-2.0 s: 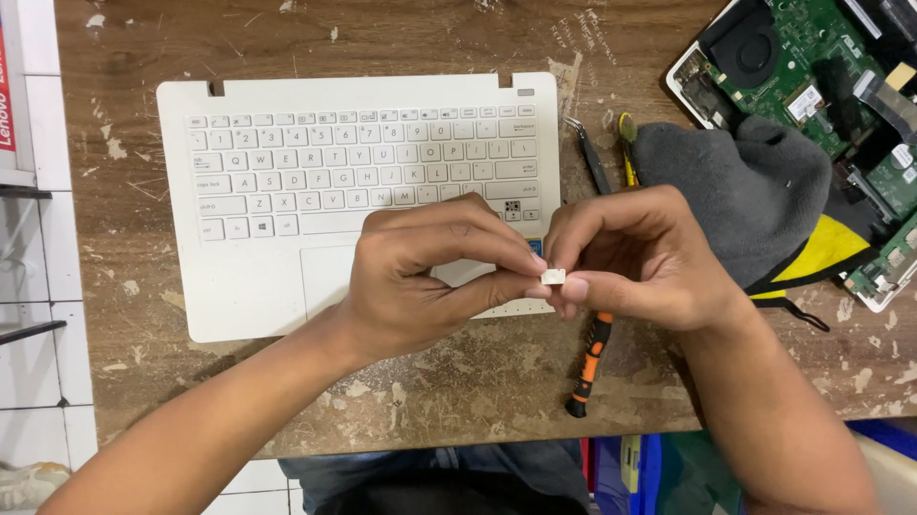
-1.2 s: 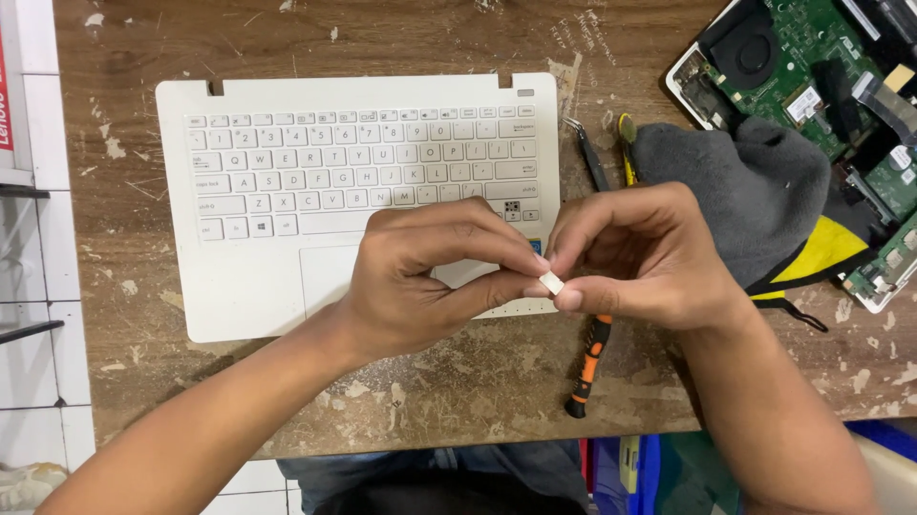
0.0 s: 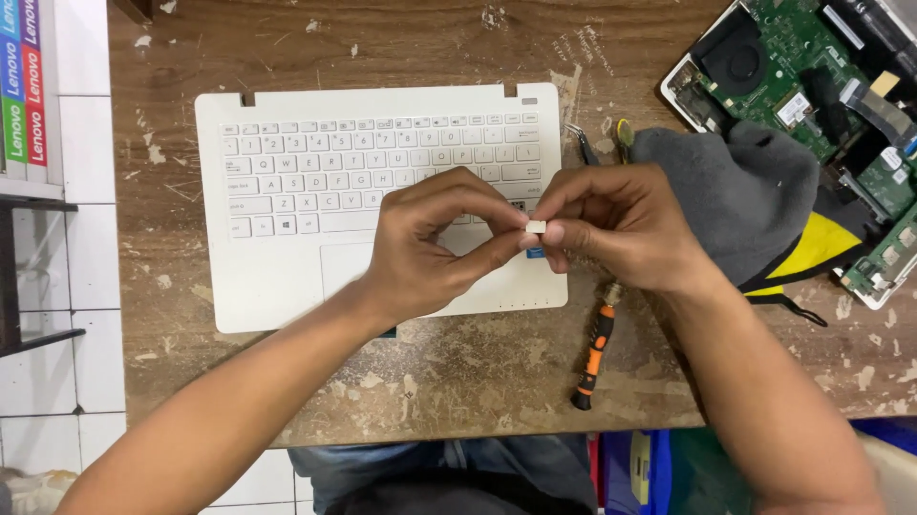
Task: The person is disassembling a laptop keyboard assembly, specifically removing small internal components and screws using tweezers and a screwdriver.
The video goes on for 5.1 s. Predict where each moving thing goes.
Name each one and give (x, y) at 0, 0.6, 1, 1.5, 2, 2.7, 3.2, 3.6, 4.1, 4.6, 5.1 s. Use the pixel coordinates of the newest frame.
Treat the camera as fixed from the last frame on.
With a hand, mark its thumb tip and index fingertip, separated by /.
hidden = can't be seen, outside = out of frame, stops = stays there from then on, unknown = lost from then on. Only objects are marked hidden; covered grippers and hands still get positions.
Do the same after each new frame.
small white arrow keycap: (536, 226) (534, 230) (531, 212) (518, 192) (534, 189) (526, 197) (516, 203) (516, 204) (514, 205) (512, 205) hidden
left hand: (531, 238)/(525, 220) (533, 237)/(525, 222) (526, 218)/(520, 209) (518, 200)/(513, 194) (523, 210)/(532, 192) (495, 211)/(497, 172) (496, 211)/(497, 171) (494, 212)/(495, 173) (494, 214)/(497, 173) (491, 213)/(498, 175) (491, 222)/(508, 211)
right hand: (542, 236)/(535, 222) (541, 243)/(532, 224) (539, 222)/(530, 207) (521, 212)/(525, 183) (533, 196)/(535, 178) (535, 196)/(527, 197) (529, 205)/(519, 198) (521, 196)/(526, 192) (521, 198)/(529, 208) (522, 198)/(521, 207) (560, 149)/(584, 165)

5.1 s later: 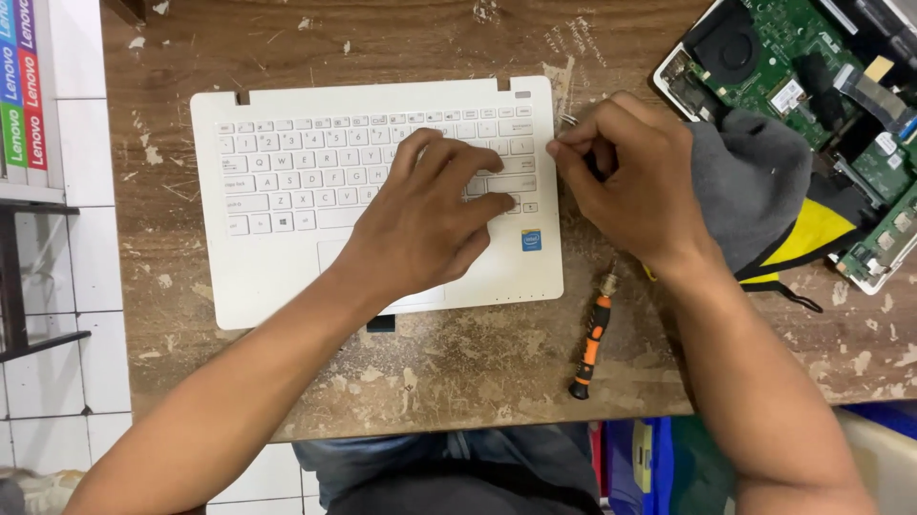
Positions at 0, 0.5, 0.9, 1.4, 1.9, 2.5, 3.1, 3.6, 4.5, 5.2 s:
left hand: (487, 215)/(504, 204) (485, 227)/(510, 204) (488, 215)/(513, 204) (474, 210)/(490, 184) (475, 208)/(485, 185) (480, 203)/(488, 177) (489, 207)/(484, 151) (492, 208)/(485, 154) (492, 222)/(506, 209) (482, 233)/(479, 188)
right hand: (554, 141)/(578, 156) (546, 155)/(565, 162) (554, 185)/(549, 179) (548, 212)/(517, 203) (548, 219)/(519, 205) (545, 205)/(517, 200) (525, 197)/(522, 212) (525, 191)/(524, 211) (542, 219)/(527, 211) (500, 226)/(492, 198)

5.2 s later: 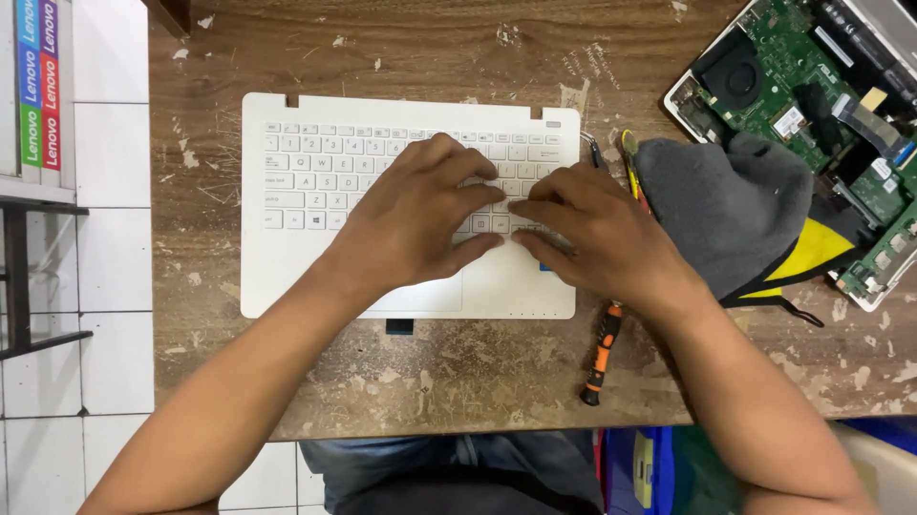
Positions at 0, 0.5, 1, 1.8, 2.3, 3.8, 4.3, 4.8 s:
square white keycap: (500, 223) (500, 223) (496, 228) (496, 228) (493, 227) (524, 213) stops
yellow toothbrush: (635, 183) (635, 183) (635, 183) (635, 183) (635, 183) (635, 183) (635, 183) (665, 218)
left hand: (502, 241)/(500, 199) (501, 250)/(505, 209) (488, 246)/(488, 219) (487, 243)/(487, 217) (488, 243)/(487, 222) (529, 245)/(525, 187) (529, 223)/(542, 194) (527, 223)/(543, 193)
right hand: (519, 235)/(513, 209) (517, 237)/(510, 219) (517, 238)/(509, 218) (508, 236)/(502, 226) (508, 230)/(505, 226) (529, 202)/(525, 195) (618, 158)/(618, 159) (636, 197)/(669, 203)

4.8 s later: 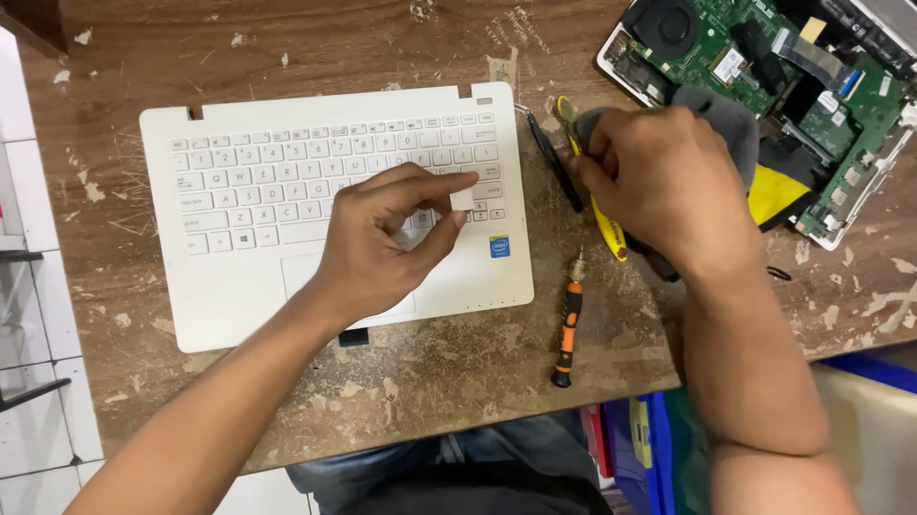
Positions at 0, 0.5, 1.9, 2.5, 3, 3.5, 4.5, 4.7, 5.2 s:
yellow toothbrush: (593, 189) (566, 155) (537, 186) (531, 207) (531, 210) (525, 197) (544, 190) (519, 204) (542, 200)
left hand: (463, 211)/(472, 178) (462, 212)/(462, 169) (457, 205)/(467, 170) (466, 230)/(443, 210) (469, 231)/(444, 221) (470, 229)/(460, 199) (461, 222)/(452, 191) (465, 227)/(455, 196) (464, 231)/(455, 198)
right hand: (581, 166)/(615, 168) (550, 176)/(558, 162) (509, 192)/(524, 191) (482, 220)/(512, 232) (483, 217)/(520, 231) (477, 197)/(492, 215) (490, 171)/(506, 203) (468, 196)/(489, 215) (493, 196)/(520, 236)

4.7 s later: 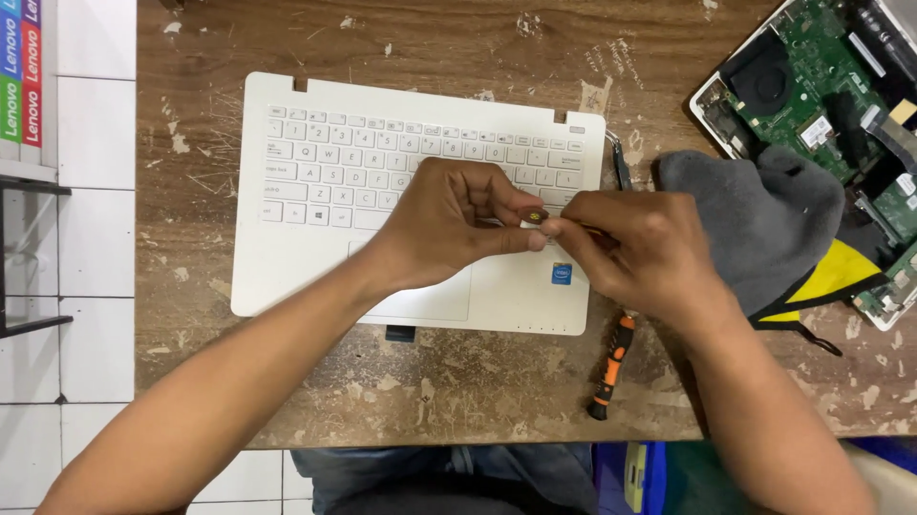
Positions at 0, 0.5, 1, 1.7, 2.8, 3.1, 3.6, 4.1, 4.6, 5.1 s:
square white keycap: (530, 222) (535, 222) (534, 226) (535, 222) (543, 226) (545, 220) (511, 185) (515, 174) stops
yellow toothbrush: (602, 233) (627, 234) (600, 244) (620, 244) (615, 249) (613, 245) (587, 224) (585, 224) (589, 239) (601, 228)
left hand: (543, 247)/(536, 214) (542, 249)/(536, 216) (544, 254)/(537, 220) (539, 252)/(535, 220) (546, 270)/(547, 220) (546, 233)/(547, 218) (514, 182)/(513, 171) (508, 169)/(513, 159) stops
right hand: (551, 216)/(566, 238) (578, 221)/(594, 264) (539, 221)/(559, 263) (557, 232)/(599, 273) (554, 236)/(588, 286) (553, 231)/(578, 275) (569, 221)/(568, 214) (554, 216)/(551, 218) (557, 241)/(549, 241) (561, 230)/(559, 221)

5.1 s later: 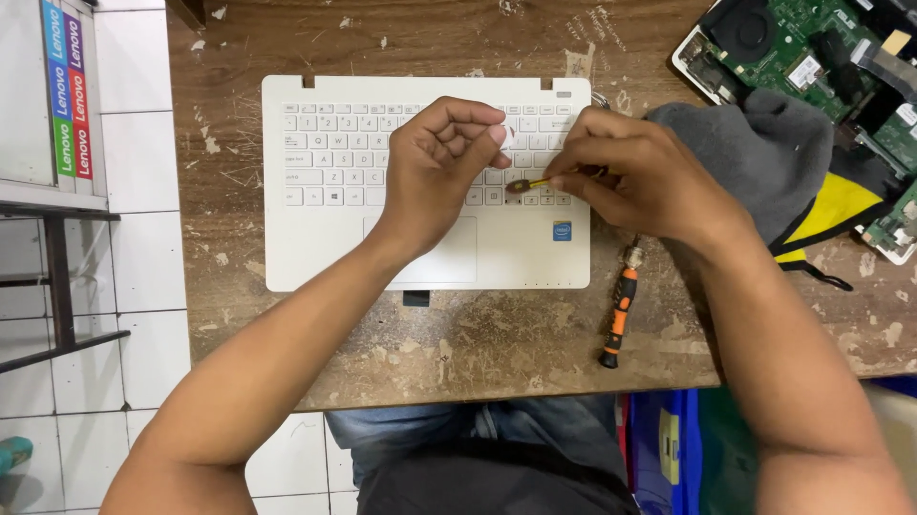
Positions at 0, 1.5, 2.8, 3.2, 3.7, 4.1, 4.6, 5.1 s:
square white keycap: (507, 137) (509, 145) (509, 140) (517, 145) (530, 161) (517, 176) (509, 193) (508, 196)
yellow toothbrush: (585, 175) (601, 175) (616, 132) (613, 144) (584, 110) stops
left hand: (502, 134)/(502, 122) (505, 141)/(505, 128) (508, 145)/(509, 126) (512, 153)/(516, 130) (522, 179)/(532, 137) (489, 161)/(513, 140) (482, 179)/(488, 165) (488, 181)/(487, 168)
right hand: (552, 185)/(550, 177) (570, 192)/(579, 185) (595, 113)/(601, 114) (586, 121)/(587, 109) (530, 174)/(534, 150) (525, 188)/(518, 171) (532, 192)/(523, 175) (542, 203)/(512, 194)

